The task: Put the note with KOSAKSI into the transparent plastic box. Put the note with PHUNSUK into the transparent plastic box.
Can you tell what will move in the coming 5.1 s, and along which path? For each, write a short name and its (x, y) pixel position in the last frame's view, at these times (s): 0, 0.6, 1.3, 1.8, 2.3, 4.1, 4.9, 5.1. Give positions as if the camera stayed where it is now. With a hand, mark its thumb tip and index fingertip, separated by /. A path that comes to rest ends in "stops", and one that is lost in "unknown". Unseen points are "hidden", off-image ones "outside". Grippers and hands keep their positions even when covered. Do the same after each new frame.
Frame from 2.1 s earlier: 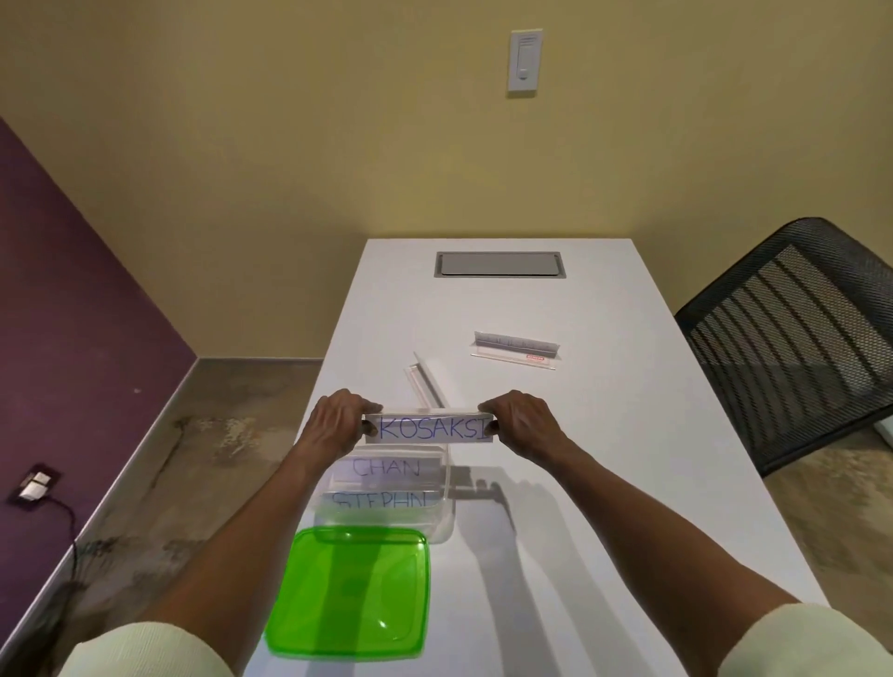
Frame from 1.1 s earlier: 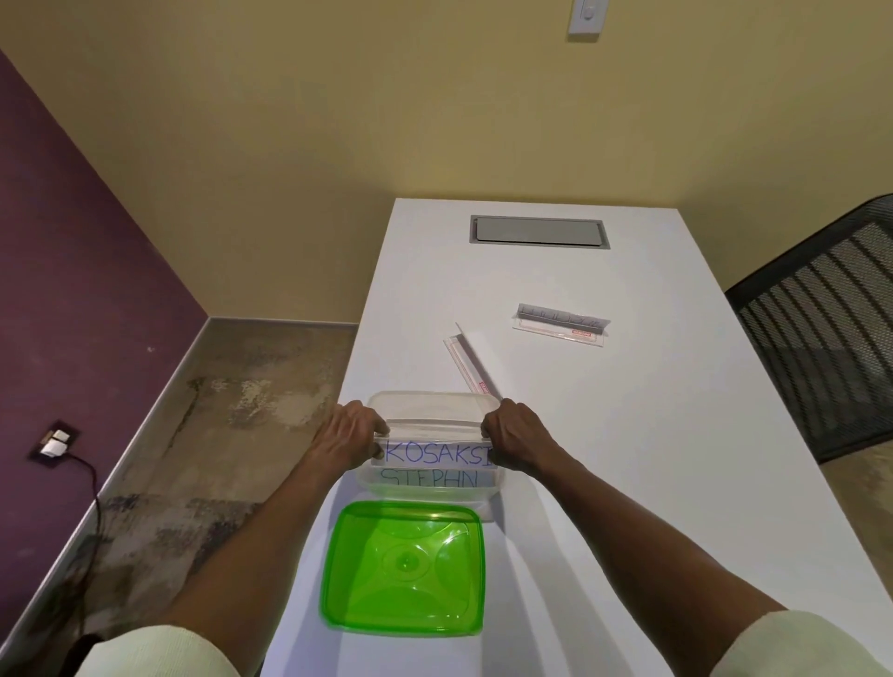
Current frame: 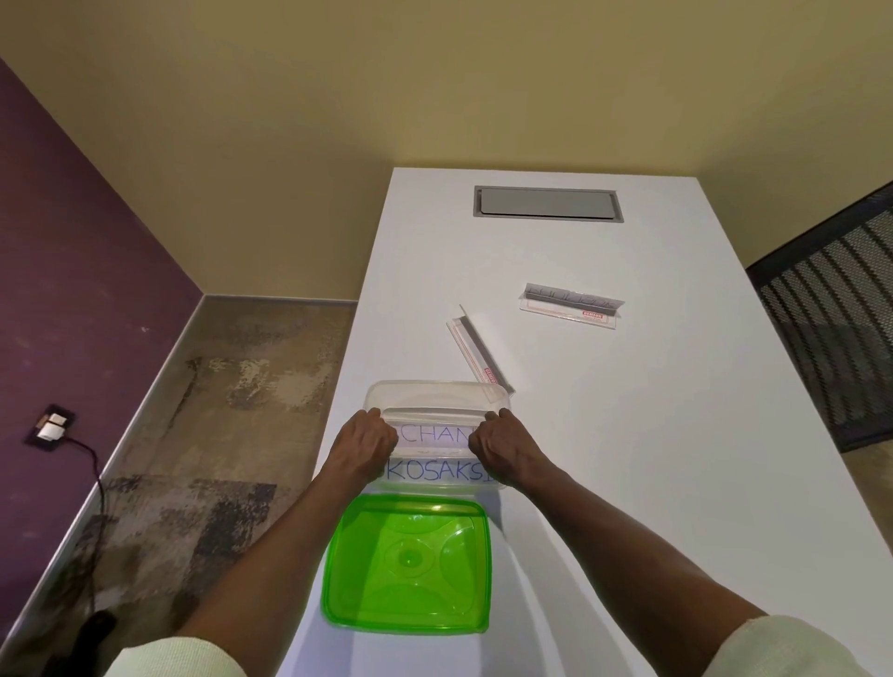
KOSAKSI name card: (435, 469) (438, 471) (459, 475) stops
PHUNSUK name card: (571, 304) (571, 304) (571, 304) (571, 304) (571, 304) (574, 310) (588, 316) (588, 320)
left hand: (359, 502)/(367, 471) (377, 460)/(381, 456) (469, 391)/(457, 409) (565, 347)/(550, 374) (548, 318)/(544, 329) (535, 282)/(535, 281) (549, 317)/(544, 311) (550, 320)/(546, 316)
right hand: (500, 451)/(497, 459) (483, 435)/(495, 448) (582, 391)/(602, 411) (670, 393)/(692, 401) (692, 355)/(697, 367) (626, 312)/(630, 312) (643, 324)/(643, 320) (642, 328)/(641, 321)

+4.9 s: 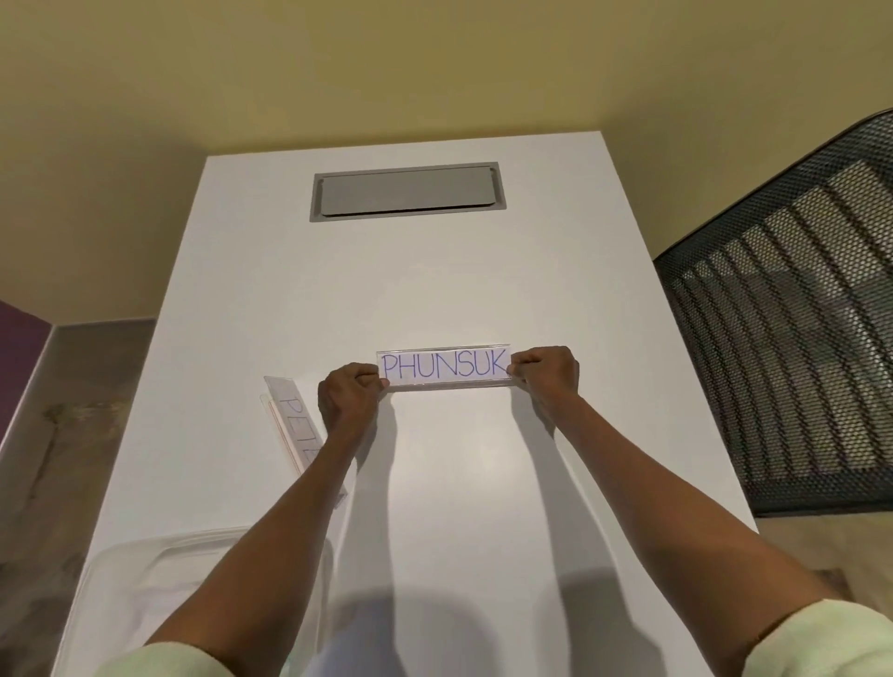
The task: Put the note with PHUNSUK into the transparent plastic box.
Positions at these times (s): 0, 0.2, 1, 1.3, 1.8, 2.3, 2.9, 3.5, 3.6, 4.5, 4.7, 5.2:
PHUNSUK name card: (445, 366) (448, 370) (449, 372) (448, 373) (449, 373) (449, 375) (432, 390) (372, 473) (359, 488) (183, 600) (177, 596) (205, 583)
left hand: (386, 382)/(380, 373) (389, 385)/(384, 378) (372, 388)/(371, 367) (375, 391)/(375, 353) (380, 378)/(387, 362) (380, 378)/(385, 368) (332, 388)/(357, 375) (224, 491)/(265, 460) (202, 513)/(246, 480) outside/(41, 610) outside/(41, 602) (80, 600)/(101, 567)
right hand: (511, 377)/(511, 371) (511, 380)/(510, 371) (534, 374)/(522, 367) (526, 368)/(518, 346) (525, 373)/(511, 350) (523, 378)/(513, 357) (513, 386)/(504, 360) (476, 473)/(467, 445) (453, 485)/(446, 451) (270, 621)/(261, 585) (256, 621)/(249, 583) (270, 591)/(269, 575)

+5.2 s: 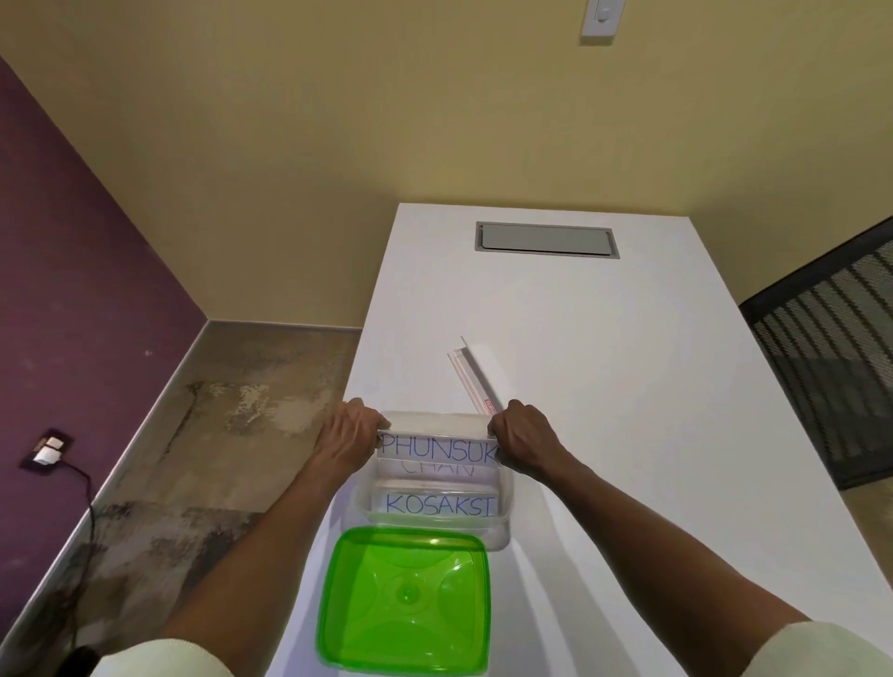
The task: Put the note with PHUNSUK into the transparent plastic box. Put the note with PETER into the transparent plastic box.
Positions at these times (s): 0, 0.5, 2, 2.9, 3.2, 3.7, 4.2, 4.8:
PHUNSUK name card: (438, 448) (436, 453) (458, 443) stops
PETER name card: (474, 377) (474, 377) (474, 377) (474, 377) (474, 377) (485, 388) (481, 390) (494, 368)
left hand: (378, 431)/(385, 417) (368, 433)/(378, 447) (436, 403)/(434, 412) (481, 367)/(478, 357) (474, 341)/(473, 337) (469, 328)/(461, 340) (460, 336)/(457, 348) (461, 326)/(456, 328)
right hand: (507, 439)/(501, 433) (507, 449)/(504, 456) (565, 414)/(576, 430) (579, 414)/(588, 426) (558, 420)/(560, 427) (522, 421)/(529, 424) (515, 422)/(508, 426) (533, 403)/(529, 407)

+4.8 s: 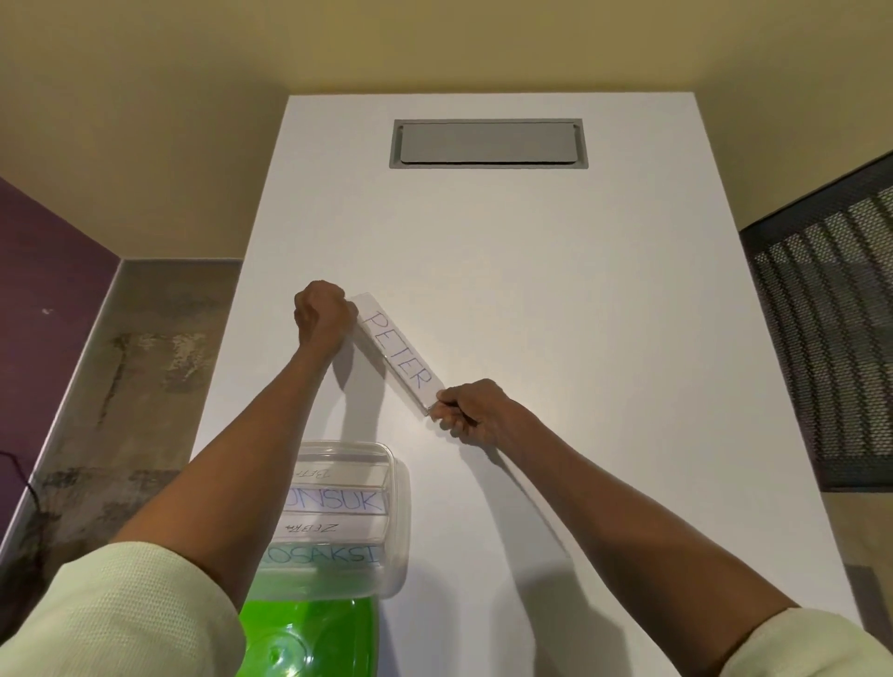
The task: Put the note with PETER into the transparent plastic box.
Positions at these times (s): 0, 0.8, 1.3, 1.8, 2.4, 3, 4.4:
PETER name card: (398, 353) (496, 356) (505, 363) (504, 363) (508, 364) (507, 364) (504, 374)
left hand: (341, 304)/(339, 304) (417, 363)/(428, 372) (426, 375)/(435, 383) (415, 378)/(424, 382) (434, 394)/(449, 351) (432, 383)/(443, 360) (420, 359)/(433, 358)
right hand: (442, 404)/(435, 410) (569, 365)/(573, 380) (582, 369)/(591, 380) (598, 370)/(593, 369) (571, 371)/(566, 346) (577, 376)/(567, 352) (589, 370)/(577, 351)

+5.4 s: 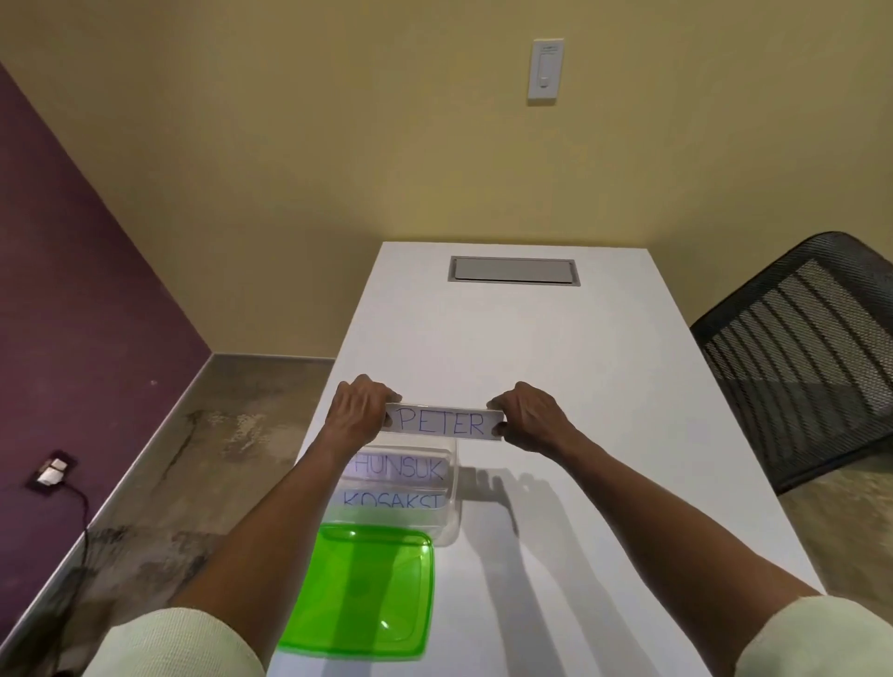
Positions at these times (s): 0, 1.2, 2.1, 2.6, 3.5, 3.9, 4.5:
PETER name card: (442, 422) (386, 476) (387, 495) stops
left hand: (386, 411)/(393, 391) (341, 477)/(349, 451) (338, 488)/(343, 475) (340, 490)/(343, 467) (307, 440)/(306, 435) (309, 446)/(317, 462) (321, 454)/(324, 456)
right hand: (503, 427)/(502, 421) (440, 472)/(442, 461) (451, 490)/(447, 488) (419, 482)/(439, 470) (468, 437)/(479, 447) (457, 447)/(462, 474) (456, 458)/(456, 478)

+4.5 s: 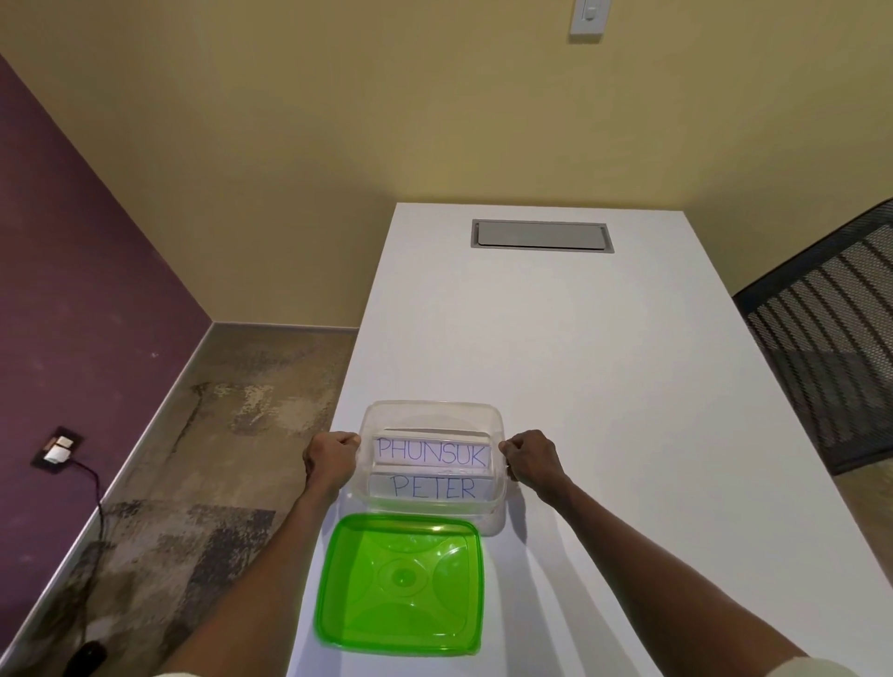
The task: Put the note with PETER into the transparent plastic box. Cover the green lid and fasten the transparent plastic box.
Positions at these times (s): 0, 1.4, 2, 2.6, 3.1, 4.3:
PHUNSUK name card: (433, 452) (635, 430) (633, 429) (612, 439) stops
PETER name card: (433, 486) (633, 462) (638, 461) (619, 468) stops
transparent plastic box: (431, 461) (613, 441) stops
green plastic lid: (402, 581) (402, 581) (402, 581) (402, 581) (402, 581) (438, 503)
left hand: (358, 442)/(361, 444) (545, 425)/(541, 415) (541, 424)/(549, 419) (466, 437)/(473, 443) (381, 518)/(357, 508) (357, 492)/(353, 468)
right hand: (504, 446)/(507, 468) (699, 434)/(717, 447) (691, 431)/(711, 448) (630, 408)/(619, 407) (526, 498)/(516, 497) (519, 501)/(517, 474)

